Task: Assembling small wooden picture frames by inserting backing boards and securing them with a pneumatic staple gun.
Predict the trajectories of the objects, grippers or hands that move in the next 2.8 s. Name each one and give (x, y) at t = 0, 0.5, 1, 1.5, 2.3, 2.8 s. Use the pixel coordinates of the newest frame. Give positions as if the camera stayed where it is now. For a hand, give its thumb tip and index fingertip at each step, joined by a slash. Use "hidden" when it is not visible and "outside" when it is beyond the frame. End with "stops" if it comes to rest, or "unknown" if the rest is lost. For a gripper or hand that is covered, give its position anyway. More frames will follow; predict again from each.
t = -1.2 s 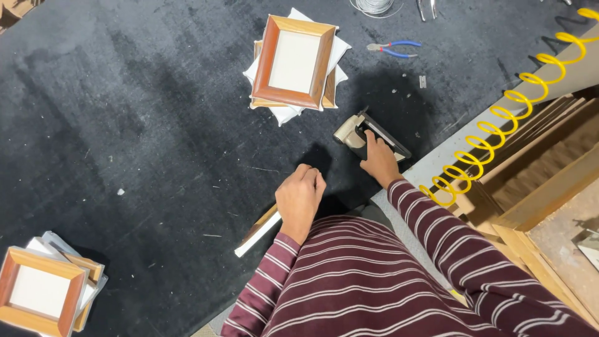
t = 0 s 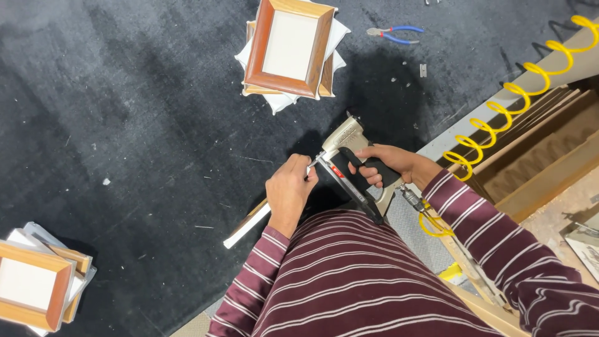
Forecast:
pneumatic staple gun: (356, 165) (355, 163) (355, 163) (367, 126) (358, 135) (358, 135)
wooden picture frame with white backing: (259, 215) (259, 214) (261, 212) (277, 177) (279, 189) (255, 213)
left hand: (310, 170)/(308, 163) (312, 171)/(309, 163) (310, 175)/(299, 159) (264, 202)/(260, 182) (265, 209)/(267, 190) (316, 176)/(317, 175)
right hand: (354, 153)/(355, 170) (353, 154)/(354, 170) (352, 154)/(359, 168) (354, 141)/(366, 121) (310, 165)/(310, 165) (318, 171)/(313, 175)

